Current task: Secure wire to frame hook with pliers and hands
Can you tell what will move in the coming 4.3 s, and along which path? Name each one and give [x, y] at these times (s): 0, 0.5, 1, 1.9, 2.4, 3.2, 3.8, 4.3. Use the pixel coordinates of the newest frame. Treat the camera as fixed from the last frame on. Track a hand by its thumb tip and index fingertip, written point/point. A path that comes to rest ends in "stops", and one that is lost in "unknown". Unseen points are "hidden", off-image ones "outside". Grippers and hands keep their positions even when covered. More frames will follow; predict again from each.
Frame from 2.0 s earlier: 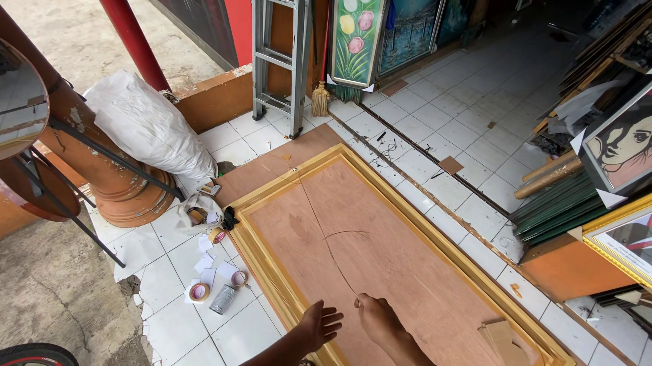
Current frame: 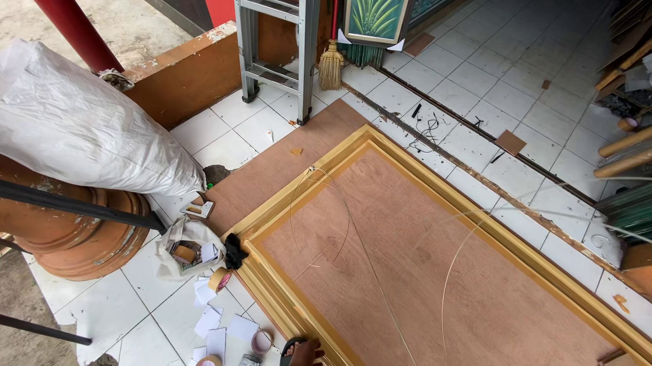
thin silver wire: [377, 274] [351, 262] [351, 260] [346, 242] [345, 247] [353, 245] [335, 243] [341, 245]
left hand: [319, 335]/[322, 342] [356, 268]/[356, 274] [355, 264]/[362, 273] [308, 265]/[319, 260] [296, 230]/[306, 230] [276, 240]/[287, 250] [316, 253]/[321, 253] [319, 237]/[322, 237]

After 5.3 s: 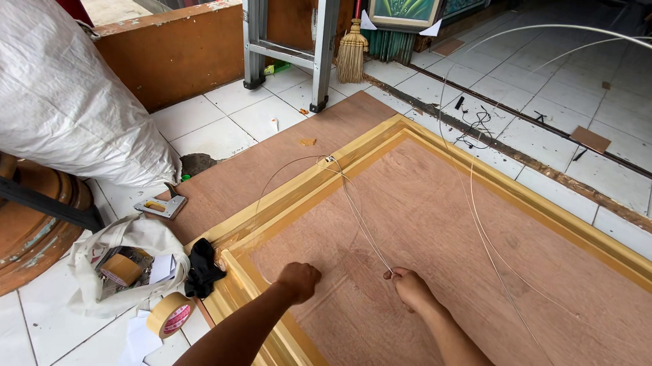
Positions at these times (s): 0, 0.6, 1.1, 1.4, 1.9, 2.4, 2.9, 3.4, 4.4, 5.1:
thin silver wire: [386, 264] [360, 251] [339, 252] [323, 253] [328, 256] [345, 253] [362, 268] [360, 265] [349, 273] [364, 299]
left hand: [313, 276]/[317, 277] [362, 247]/[374, 268] [345, 263]/[347, 261] [325, 258]/[331, 277] [328, 258]/[333, 278] [345, 266]/[350, 283] [325, 287]/[316, 291] [282, 262]/[291, 272] [278, 276]/[271, 280] [289, 221]/[266, 210]
right hand: [395, 276]/[383, 280] [385, 273]/[374, 283] [358, 217]/[356, 206] [325, 224]/[319, 213] [326, 208]/[325, 206] [339, 230]/[336, 233] [354, 273]/[359, 282] [363, 279]/[361, 286] [356, 283]/[353, 293] [366, 313]/[366, 328]

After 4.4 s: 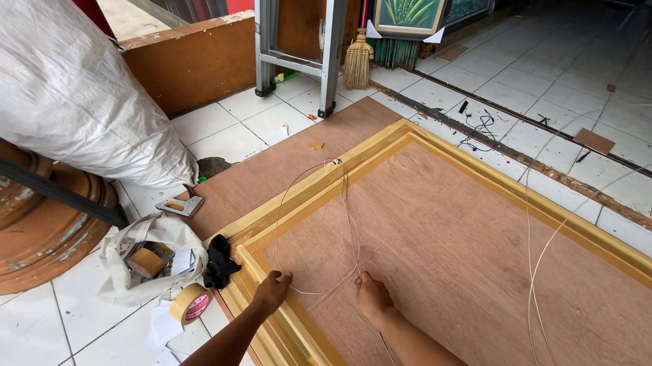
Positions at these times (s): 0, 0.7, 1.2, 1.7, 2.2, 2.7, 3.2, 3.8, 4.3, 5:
thin silver wire: [358, 268] [371, 294] [372, 285] [373, 246] [373, 215] [366, 175] [370, 166] [368, 174] stops
left hand: [291, 271]/[284, 274] [303, 217]/[282, 207] [295, 223]/[284, 221] [293, 173]/[291, 174] [334, 169]/[327, 167] [334, 168]/[333, 173] [330, 178]/[328, 168] [348, 189]/[347, 187] [325, 186]/[319, 164] [313, 176]/[309, 179]
right hand: [364, 277]/[362, 287] [373, 307]/[373, 321] [380, 317]/[379, 328] unknown

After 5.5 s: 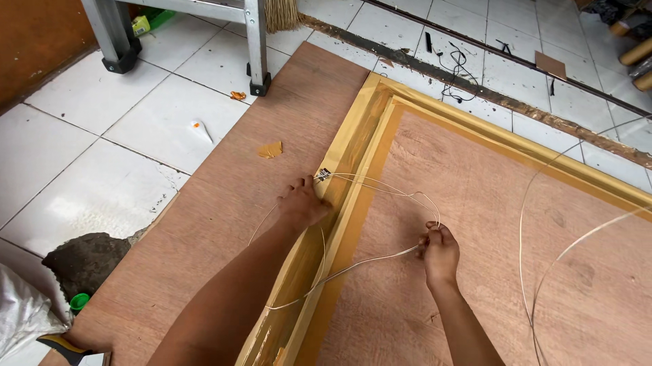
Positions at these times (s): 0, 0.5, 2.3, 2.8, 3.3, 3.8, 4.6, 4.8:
thin silver wire: [428, 232] [395, 230] [353, 243] [373, 244] [379, 274] [364, 304] [340, 178] [348, 182]
left hand: [326, 206]/[311, 183] [307, 199]/[313, 186] [329, 200]/[303, 193] [337, 209]/[312, 202] [338, 205]/[312, 202] [326, 197]/[304, 190] [310, 208]/[300, 187] [308, 200]/[308, 195]
right hand: [430, 229]/[424, 225] [380, 188]/[382, 161] unknown

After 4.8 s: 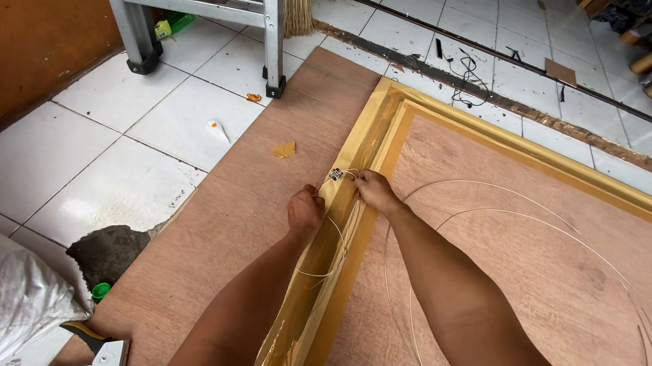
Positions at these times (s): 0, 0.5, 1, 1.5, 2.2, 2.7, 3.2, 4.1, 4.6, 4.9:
thin silver wire: [357, 181] [370, 189] [385, 197] [388, 200] [364, 197] [342, 246] [359, 252] [388, 248] [456, 259] [463, 271]
left hand: [317, 198]/[317, 193] [348, 207]/[323, 178] [333, 184]/[321, 176] [332, 186]/[312, 182] [312, 225]/[299, 231] [341, 268]/[328, 258] [330, 238]/[337, 245] [330, 207]/[339, 209] [517, 326]/[524, 326] [421, 226]/[429, 233]
right hand: [356, 183]/[352, 183] [375, 172]/[374, 176] [393, 176]/[392, 190] [405, 177]/[400, 194] [374, 171]/[368, 182] [325, 240]/[328, 241] [363, 256]/[350, 261] [457, 332]/[443, 340] [507, 295]/[496, 292] [509, 334]/[491, 288]

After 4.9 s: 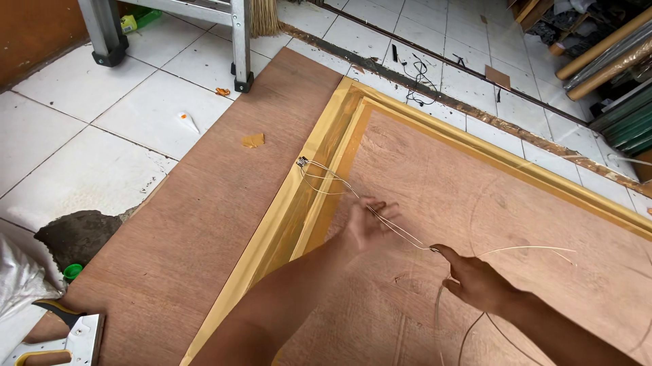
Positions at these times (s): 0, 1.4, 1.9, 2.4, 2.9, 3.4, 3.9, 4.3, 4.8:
thin silver wire: [407, 236] [353, 241] [337, 223] [327, 196] [302, 187] [303, 184] [293, 183] [293, 183] [284, 181]
left hand: [374, 201]/[380, 206] [340, 211]/[350, 218] [337, 216]/[345, 228] [313, 187]/[318, 190] [284, 175]/[288, 176] [282, 168]/[287, 169] [277, 163]/[283, 166] [277, 161]/[278, 170] [270, 177]/[268, 176]
right hand: [443, 284]/[430, 248] [490, 310]/[490, 319] [314, 173]/[325, 169] [314, 164]/[314, 170] [317, 168]/[317, 175] [311, 168]/[323, 175] [314, 169]/[318, 170] [309, 172]/[316, 174] [305, 179]/[305, 178]

